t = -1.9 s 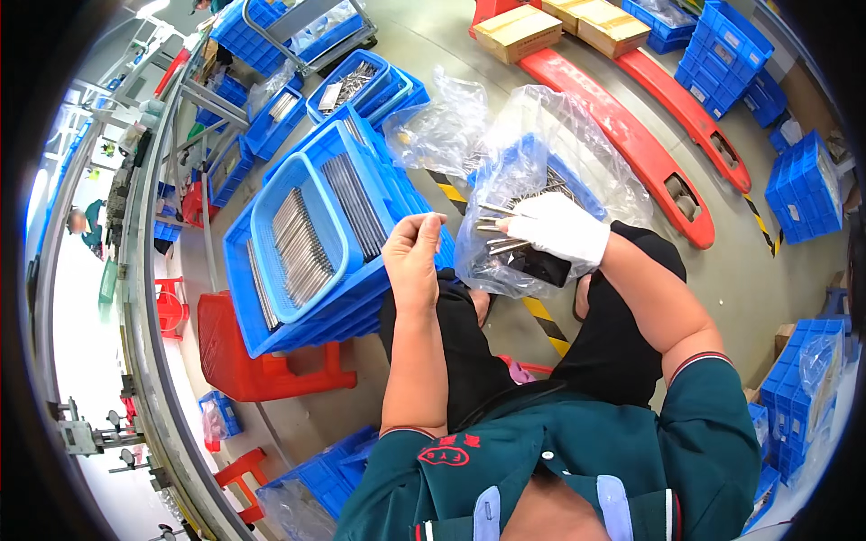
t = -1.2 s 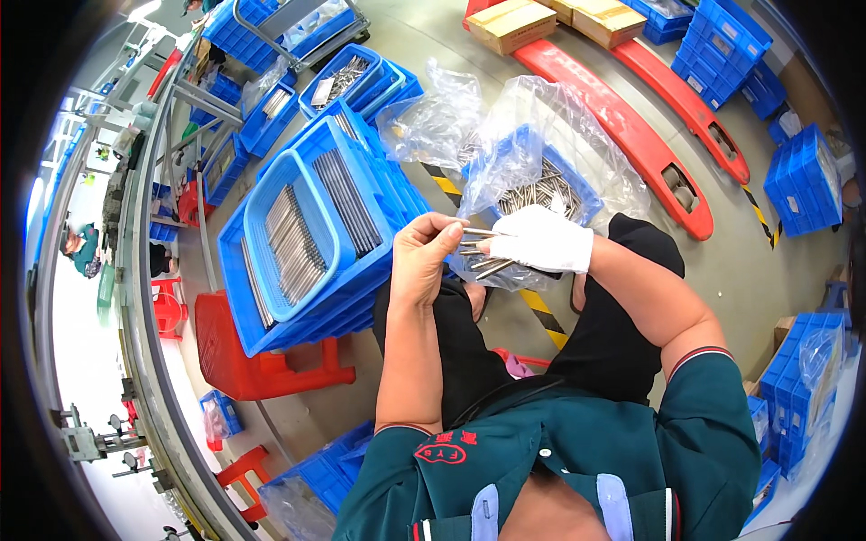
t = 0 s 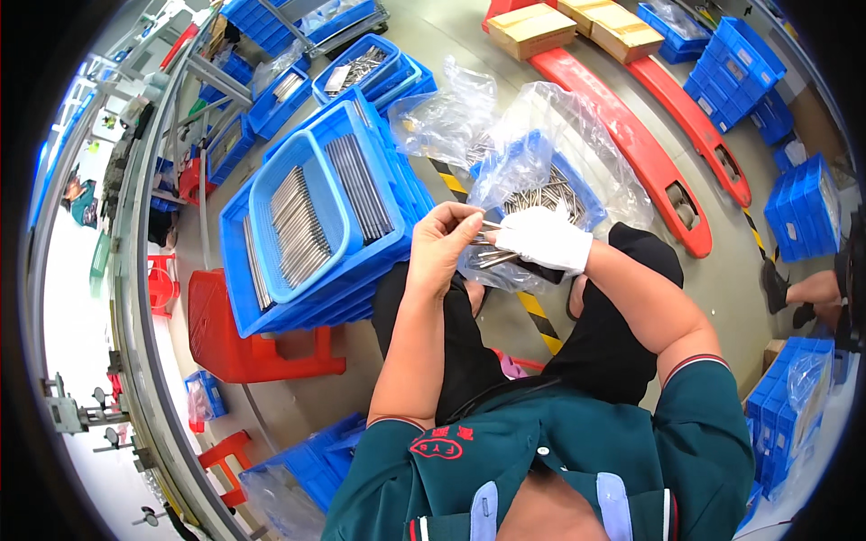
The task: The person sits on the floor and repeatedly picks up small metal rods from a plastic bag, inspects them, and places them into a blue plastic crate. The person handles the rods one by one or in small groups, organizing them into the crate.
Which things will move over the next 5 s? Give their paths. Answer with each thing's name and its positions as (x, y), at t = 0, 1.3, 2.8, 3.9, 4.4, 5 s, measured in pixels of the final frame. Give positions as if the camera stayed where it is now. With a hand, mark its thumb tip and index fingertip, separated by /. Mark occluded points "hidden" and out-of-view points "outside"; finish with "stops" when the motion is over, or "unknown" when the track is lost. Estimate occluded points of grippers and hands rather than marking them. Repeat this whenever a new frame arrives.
bunch of small metal rods: (498, 242) (286, 203) (292, 214) hidden hidden hidden
left hand: (473, 214)/(478, 212) (501, 221)/(494, 210) (503, 221)/(497, 208) (479, 222)/(483, 221) (478, 219)/(483, 219) (487, 224)/(494, 230)
right hand: (489, 242)/(510, 246) (299, 201)/(298, 200) (295, 214)/(296, 211) (456, 67)/(455, 63) (551, 204)/(554, 207) (507, 198)/(507, 198)

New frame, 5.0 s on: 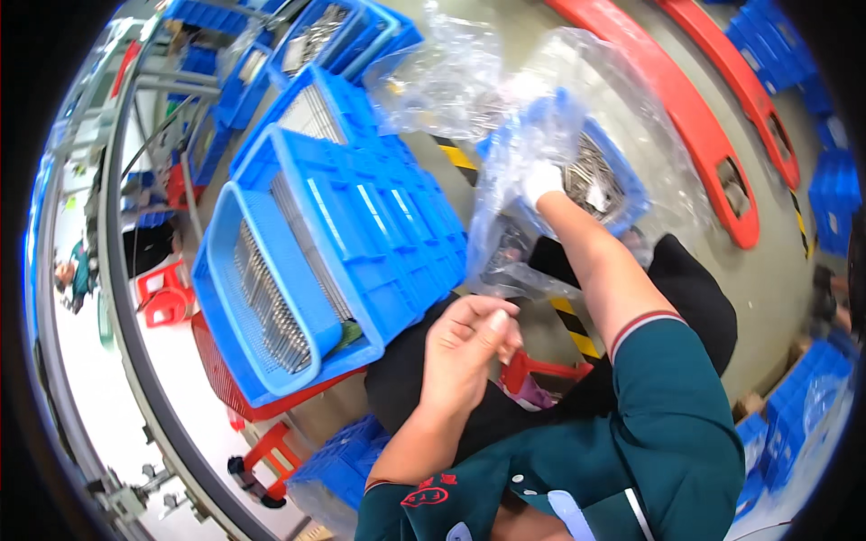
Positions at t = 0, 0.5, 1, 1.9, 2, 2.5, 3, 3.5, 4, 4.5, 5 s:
bunch of small metal rods: hidden hidden hidden (562, 300) (549, 336) (543, 305) (543, 279) (548, 292) (545, 292) (542, 308) (542, 313)
left hand: (498, 314)/(509, 311) (515, 307)/(528, 303) (501, 310)/(514, 308) (483, 276)/(511, 280) (522, 287)/(541, 295) (455, 259)/(481, 263) (483, 292)/(504, 296) (503, 311)/(509, 302) (488, 311)/(507, 304) (483, 321)/(501, 320) (485, 328)/(508, 319)
right hand: (523, 175)/(524, 173) (509, 166)/(515, 151) (537, 187)/(541, 183) (581, 320)/(594, 319) (562, 349)/(572, 346) (548, 326)/(562, 319) (555, 301)/(553, 276) (553, 319)/(555, 291) (547, 321)/(547, 286) (543, 338)/(547, 299) (544, 343)/(546, 309)

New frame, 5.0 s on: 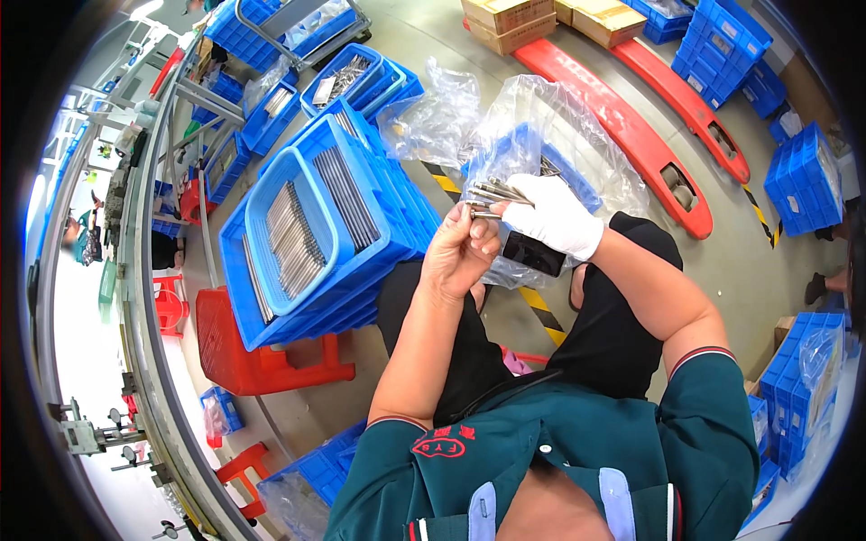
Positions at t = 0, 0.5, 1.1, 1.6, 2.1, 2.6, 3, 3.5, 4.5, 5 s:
bunch of small metal rods: (498, 197) (497, 194) (491, 194) (487, 200) (483, 171) (432, 99) (460, 89) (442, 95) (482, 198) (496, 197)
left hand: (463, 211)/(478, 206) (458, 210)/(470, 210) (456, 209)/(468, 207) (442, 209)/(454, 206) (444, 221)/(455, 222) (462, 236)/(474, 237) (458, 239)/(473, 243) (446, 231)/(458, 232) (447, 206)/(458, 203) (460, 204)/(467, 204)
right hand: (500, 210)/(502, 202) (498, 207)/(495, 201) (490, 206)/(494, 202) (488, 209)/(491, 219) (484, 181)/(487, 185) (425, 108)/(428, 112) (449, 99)/(451, 102) (443, 103)/(446, 109) (488, 210)/(496, 206) (499, 209)/(510, 206)

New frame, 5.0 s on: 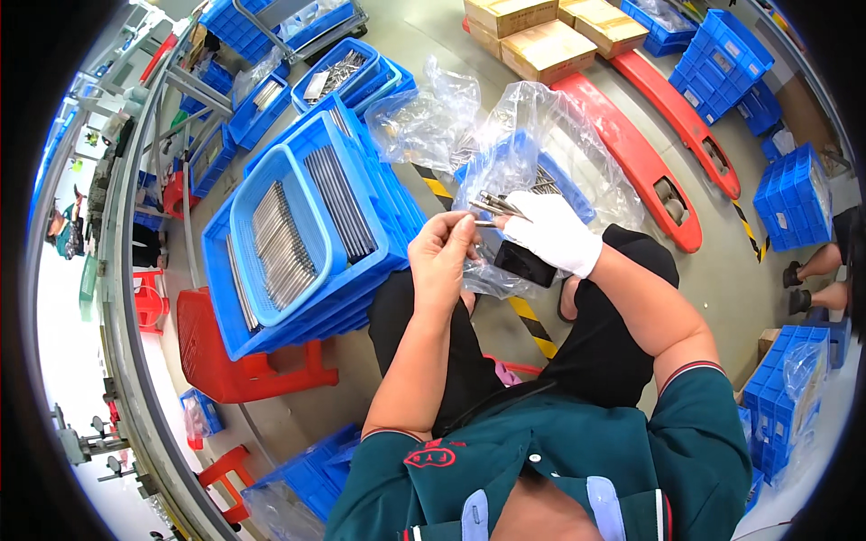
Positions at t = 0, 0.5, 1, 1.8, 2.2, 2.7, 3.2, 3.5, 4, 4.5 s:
bunch of small metal rods: (501, 211) (498, 227) (496, 224) (492, 240) (488, 244) (492, 253) (502, 185) (487, 203) (473, 199) (482, 257)
left hand: (463, 217)/(469, 217) (462, 218)/(471, 219) (457, 216)/(463, 218) (478, 229)/(476, 231) (459, 219)/(463, 221) (467, 224)/(470, 224) (464, 209)/(482, 202) (471, 198)/(477, 183) (466, 205)/(481, 198) (460, 213)/(456, 227)
right hand: (503, 224)/(513, 221) (501, 238)/(507, 245) (500, 232)/(502, 243) (488, 246)/(502, 247) (486, 251)/(500, 258) (486, 257)/(504, 265) (494, 198)/(487, 201) (470, 201)/(465, 191) (471, 195)/(469, 194) (489, 251)/(481, 261)

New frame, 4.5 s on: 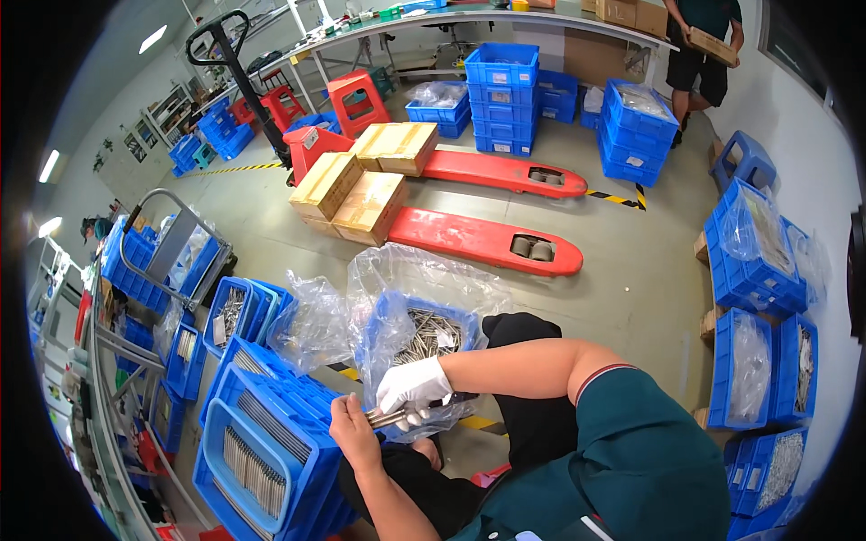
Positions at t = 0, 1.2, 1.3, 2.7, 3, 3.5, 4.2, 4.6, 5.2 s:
bunch of small metal rods: (383, 417) (354, 394) (353, 395) (371, 399) (370, 397) (372, 400) (377, 408) (377, 404) (381, 412)
left hand: (350, 397)/(356, 406) (334, 407)/(343, 408) (335, 408)/(344, 409) (356, 409)/(358, 409) (355, 408)/(358, 409) (346, 403)/(353, 401) (355, 409)/(361, 412) (342, 409)/(348, 410) (355, 410)/(361, 408)
right hand: (381, 412)/(385, 419) (366, 406)/(372, 408) (366, 407)/(372, 408) (376, 406)/(387, 393) (375, 403)/(386, 395) (377, 399)/(395, 401) stops

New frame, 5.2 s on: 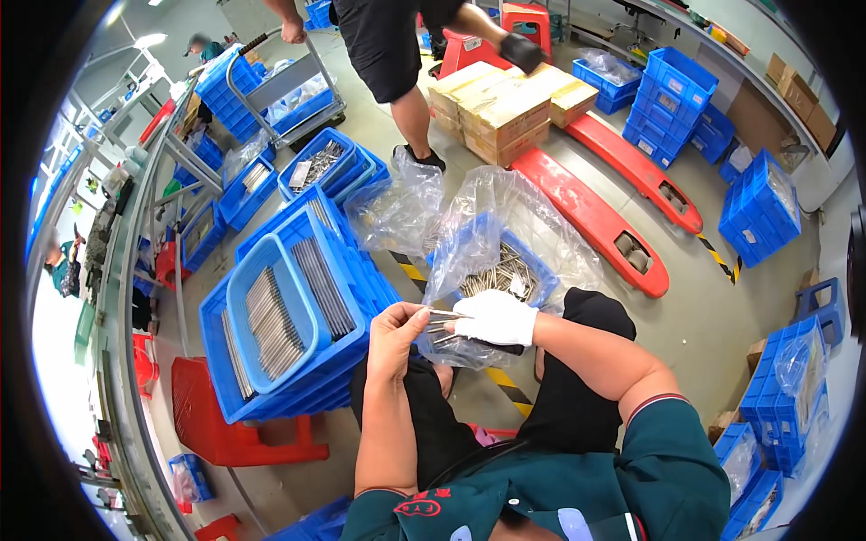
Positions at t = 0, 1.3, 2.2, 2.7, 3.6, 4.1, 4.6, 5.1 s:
bunch of small metal rods: (448, 325) (445, 320) (443, 324) (450, 328) (449, 331) (455, 334) (471, 324) (463, 333)
left hand: (424, 310)/(429, 311) (421, 306)/(431, 305) (424, 310)/(430, 310) (429, 311)/(436, 308) (430, 309)/(434, 316) (440, 314)/(446, 322) (423, 306)/(433, 316) (431, 312)/(439, 314)
right hand: (448, 329)/(467, 326) (452, 326)/(464, 322) (449, 330)/(461, 329) (457, 333)/(468, 340) (460, 336)/(471, 330) (464, 336)/(467, 333) (478, 327)/(483, 325) (467, 334)/(483, 340)

